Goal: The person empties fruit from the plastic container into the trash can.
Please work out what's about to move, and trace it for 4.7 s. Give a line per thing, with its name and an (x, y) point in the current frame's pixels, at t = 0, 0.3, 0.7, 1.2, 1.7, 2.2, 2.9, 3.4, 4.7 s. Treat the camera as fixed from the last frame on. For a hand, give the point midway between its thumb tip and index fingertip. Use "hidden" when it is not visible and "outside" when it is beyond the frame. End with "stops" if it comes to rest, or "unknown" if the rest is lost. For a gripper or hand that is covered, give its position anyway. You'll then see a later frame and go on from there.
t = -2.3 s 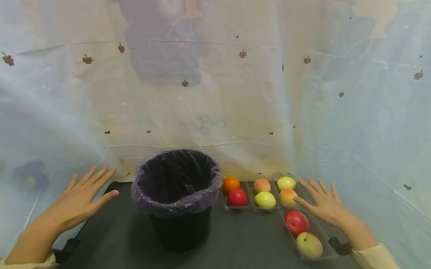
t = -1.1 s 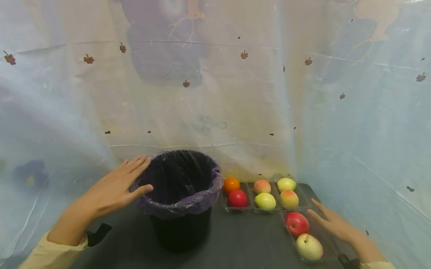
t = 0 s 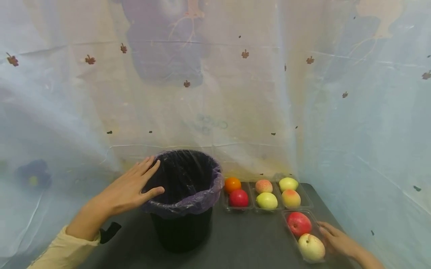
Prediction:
clear plastic container: (310, 236) (310, 236) (309, 236) (306, 236) (302, 233) (299, 232) (294, 226) (288, 211) (269, 173)
red apple: (300, 224) (300, 224) (298, 224) (296, 224) (294, 221) (291, 220) (286, 213) (278, 197) (266, 159)
pale yellow blushed peach: (312, 247) (312, 247) (311, 248) (306, 247) (301, 244) (296, 242) (291, 235) (282, 219) (263, 180)
right hand: (316, 227) (315, 228) (313, 227) (314, 232) (309, 227) (307, 225) (302, 218) (296, 202) (282, 163)

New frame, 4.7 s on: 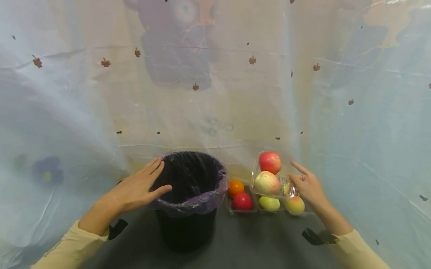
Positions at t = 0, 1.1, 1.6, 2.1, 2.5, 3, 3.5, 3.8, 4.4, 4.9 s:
clear plastic container: (273, 177) (259, 155) (248, 146) (239, 142) (233, 139) (227, 139) (222, 139) (221, 140) (224, 137) (244, 140)
red apple: (270, 163) (255, 143) (244, 136) (233, 131) (228, 129) (221, 127) (216, 129) (215, 129) hidden hidden
pale yellow blushed peach: (267, 183) (252, 163) (243, 157) (234, 155) (229, 153) (225, 151) (222, 152) (221, 152) (200, 178) (182, 201)
right hand: (286, 168) (271, 143) (261, 135) (250, 129) (244, 128) (237, 126) (232, 128) (231, 128) (234, 125) (255, 133)

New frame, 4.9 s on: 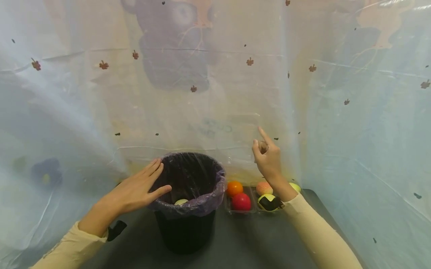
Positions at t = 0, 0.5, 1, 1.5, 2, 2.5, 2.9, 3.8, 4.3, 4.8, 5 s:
clear plastic container: (242, 140) (253, 148) (256, 169) (254, 192) (255, 216) (254, 234) (250, 240) stops
right hand: (253, 134) (263, 143) (268, 163) (267, 184) (265, 206) (264, 223) (259, 229) (260, 233) (281, 221) (305, 204) (308, 200)

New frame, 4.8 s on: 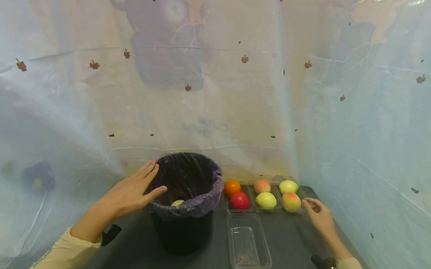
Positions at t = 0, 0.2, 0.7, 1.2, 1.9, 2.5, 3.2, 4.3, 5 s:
clear plastic container: (294, 197) (294, 197) (294, 197) (294, 196) (296, 202) (299, 205) (305, 205) (291, 191) (279, 184)
yellow lemon: (289, 187) (289, 187) (289, 187) (289, 187) (294, 193) (298, 196) (305, 195) (291, 180) (278, 172)
yellow-orange peach: (292, 203) (292, 203) (292, 203) (292, 202) (292, 206) (294, 209) (300, 208) (287, 196) (274, 190)
right hand: (302, 201) (305, 197) (310, 193) (306, 197) (306, 200) (307, 204) (314, 202) (301, 186) (287, 177)

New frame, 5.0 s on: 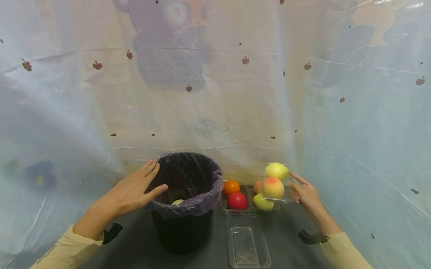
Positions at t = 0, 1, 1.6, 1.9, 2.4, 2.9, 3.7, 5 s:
clear plastic container: (278, 184) (261, 164) (253, 155) (246, 149) (237, 143) (230, 140) (223, 139) (218, 139)
yellow lemon: (277, 172) (259, 152) (251, 142) (247, 136) (233, 131) (226, 128) (217, 127) (212, 127)
yellow-orange peach: (273, 188) (254, 171) (246, 161) (240, 156) (231, 153) (225, 152) (219, 151) (216, 151)
right hand: (287, 177) (270, 158) (262, 147) (258, 141) (248, 136) (240, 132) (232, 131) (228, 133)

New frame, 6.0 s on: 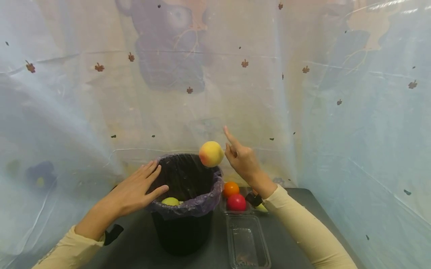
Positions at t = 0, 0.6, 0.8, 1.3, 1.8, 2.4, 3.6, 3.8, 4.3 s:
clear plastic container: (214, 143) (218, 142) (225, 142) (242, 147) (253, 164) (271, 195) (285, 235) (284, 239) (280, 243)
right hand: (222, 138) (227, 138) (235, 137) (254, 143) (266, 159) (281, 189) (294, 227) (292, 231) (289, 239)

